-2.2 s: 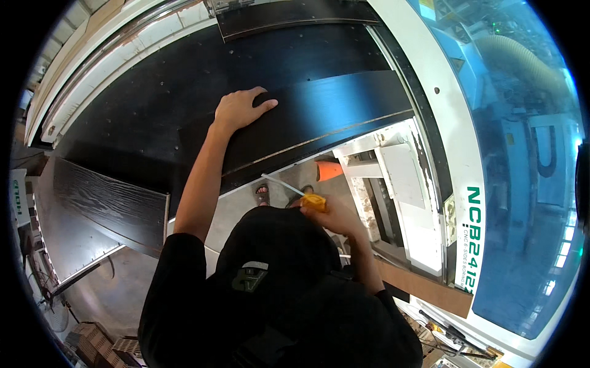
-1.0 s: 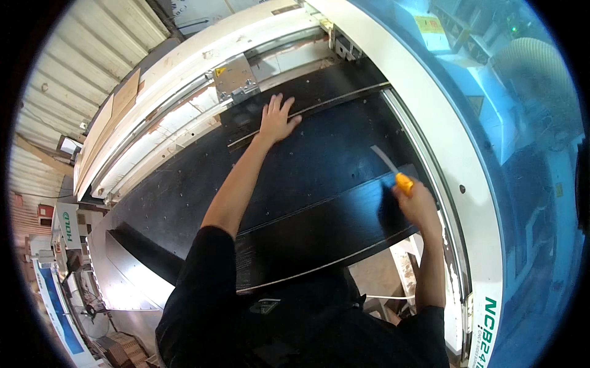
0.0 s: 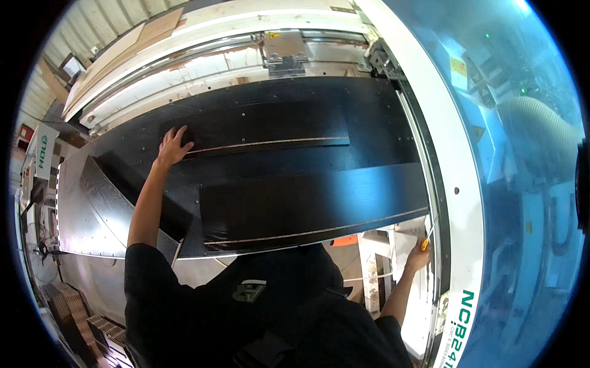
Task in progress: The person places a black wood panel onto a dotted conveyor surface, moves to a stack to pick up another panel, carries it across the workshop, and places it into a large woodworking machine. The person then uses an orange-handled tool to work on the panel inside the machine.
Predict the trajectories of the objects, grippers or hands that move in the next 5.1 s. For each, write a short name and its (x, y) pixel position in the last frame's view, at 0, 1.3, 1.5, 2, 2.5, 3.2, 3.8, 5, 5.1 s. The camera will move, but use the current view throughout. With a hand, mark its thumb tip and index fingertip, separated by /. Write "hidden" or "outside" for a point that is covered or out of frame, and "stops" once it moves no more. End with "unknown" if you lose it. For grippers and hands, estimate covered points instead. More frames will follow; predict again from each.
narrow black grooved panel: (254, 126) (211, 155) (186, 177) (134, 223) (133, 216) (123, 206) stops
narrow black grooved panel: (315, 204) (315, 204) (315, 204) (315, 204) (315, 204) (313, 158) (321, 106) (345, 92) (346, 94)
left hand: (195, 143)/(190, 125) (132, 182)/(121, 182) (112, 202)/(102, 205) (129, 220)/(112, 224) (117, 204)/(103, 209) (194, 148)/(187, 132) (262, 131)/(260, 106) (289, 109)/(267, 91) (290, 109)/(268, 92)
right hand: (419, 238)/(425, 240) (340, 135)/(348, 135) (311, 147)/(322, 144) (220, 274)/(219, 270) (309, 210)/(307, 197) (321, 183)/(323, 162) (340, 118)/(347, 103) (352, 104)/(377, 97) (352, 106)/(377, 98)

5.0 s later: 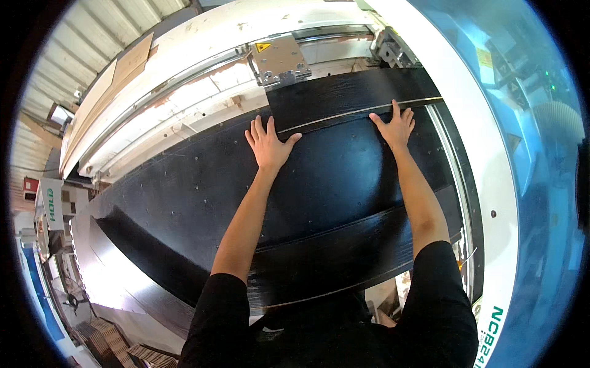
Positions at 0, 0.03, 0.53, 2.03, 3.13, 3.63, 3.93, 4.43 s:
left hand: (299, 136)/(268, 118) (300, 136)/(269, 119) (299, 137)/(268, 120) (192, 366)/(185, 361) (218, 365)/(220, 363) outside outside/(161, 367) (144, 358)/(147, 357)
right hand: (369, 116)/(395, 101) (370, 117)/(396, 102) (370, 117)/(395, 102) (177, 330)/(169, 321) outside outside (116, 364)/(116, 363) (101, 351)/(100, 349)

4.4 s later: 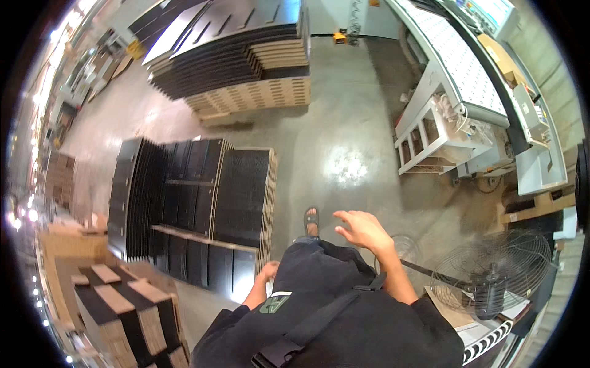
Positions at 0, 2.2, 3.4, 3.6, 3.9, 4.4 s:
left hand: (281, 262)/(282, 262) outside outside outside outside outside
right hand: (338, 229)/(337, 214) outside (406, 9)/(405, 11) (405, 9)/(405, 11) (407, 8)/(408, 9) outside/(414, 0)

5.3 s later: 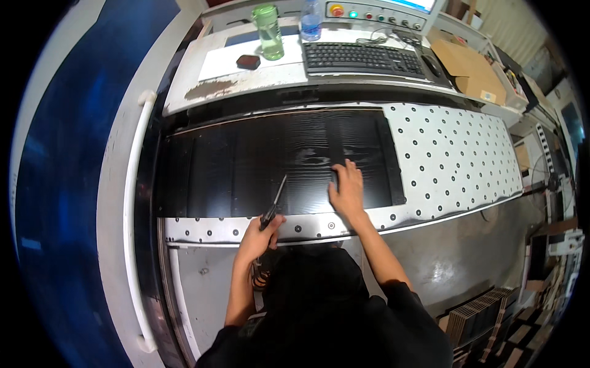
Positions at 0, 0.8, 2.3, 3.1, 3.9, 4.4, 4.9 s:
black air blow gun with coiled hose: (270, 213) (286, 183) (201, 266) (107, 290) (132, 286) stops
wide black panel with cross battens: (277, 166) (305, 187) (295, 185) (319, 186) (324, 186) (304, 194) (312, 187)
left hand: (281, 216)/(283, 225) (302, 185)/(300, 198) (210, 265)/(221, 270) (107, 276)/(104, 273) (227, 205)/(207, 194) (227, 207)/(216, 193) (230, 199)/(225, 184)
right hand: (332, 183)/(336, 166) (385, 201)/(392, 183) (349, 178)/(349, 168) (374, 180)/(370, 177) (425, 197)/(438, 191) (434, 200)/(447, 195) (436, 191)/(448, 185)

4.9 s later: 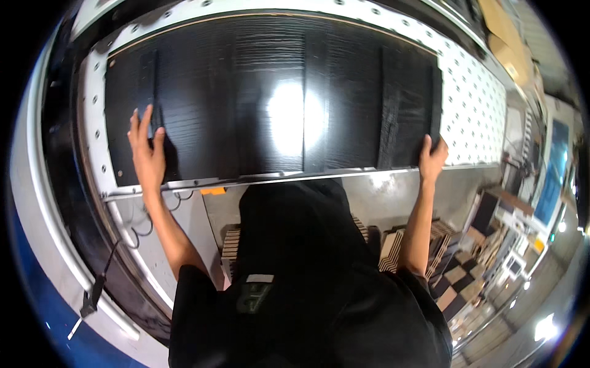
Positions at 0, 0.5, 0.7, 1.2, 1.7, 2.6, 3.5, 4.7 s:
wide black panel with cross battens: (275, 99) (340, 94) (356, 93) (367, 97) (361, 95) (305, 89) (311, 82) (467, 146)
left hand: (160, 127)/(151, 107) (179, 91)/(173, 70) (180, 87)/(174, 68) (172, 85)/(164, 67) (179, 85)/(172, 66) (189, 87)/(188, 67) (187, 96)/(188, 69) (454, 77)/(464, 64)
right hand: (427, 137)/(440, 135) (439, 162)/(437, 160) (438, 159)/(434, 157) (435, 154)/(432, 158) (438, 156)/(435, 158) (411, 139)/(417, 135) (408, 127)/(424, 125) (454, 190)/(469, 193)

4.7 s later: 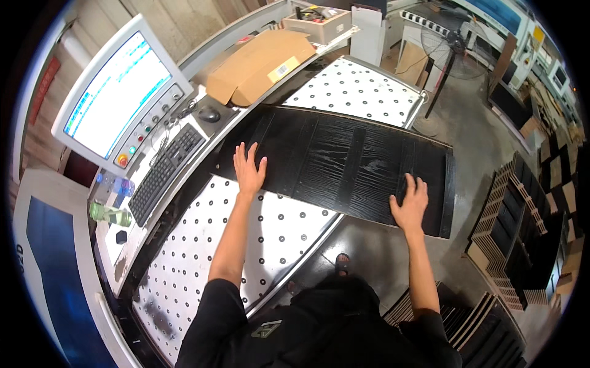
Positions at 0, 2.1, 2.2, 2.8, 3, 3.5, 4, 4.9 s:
left hand: (264, 159)/(254, 143) (253, 283)/(237, 277) (253, 282)/(237, 275) (309, 367)/outside outside outside outside (439, 329)/(457, 323)
right hand: (395, 196)/(410, 175) (274, 219)/(268, 206) (255, 244)/(245, 235) (224, 315)/(216, 313) (237, 348)/(230, 350) outside outside outside

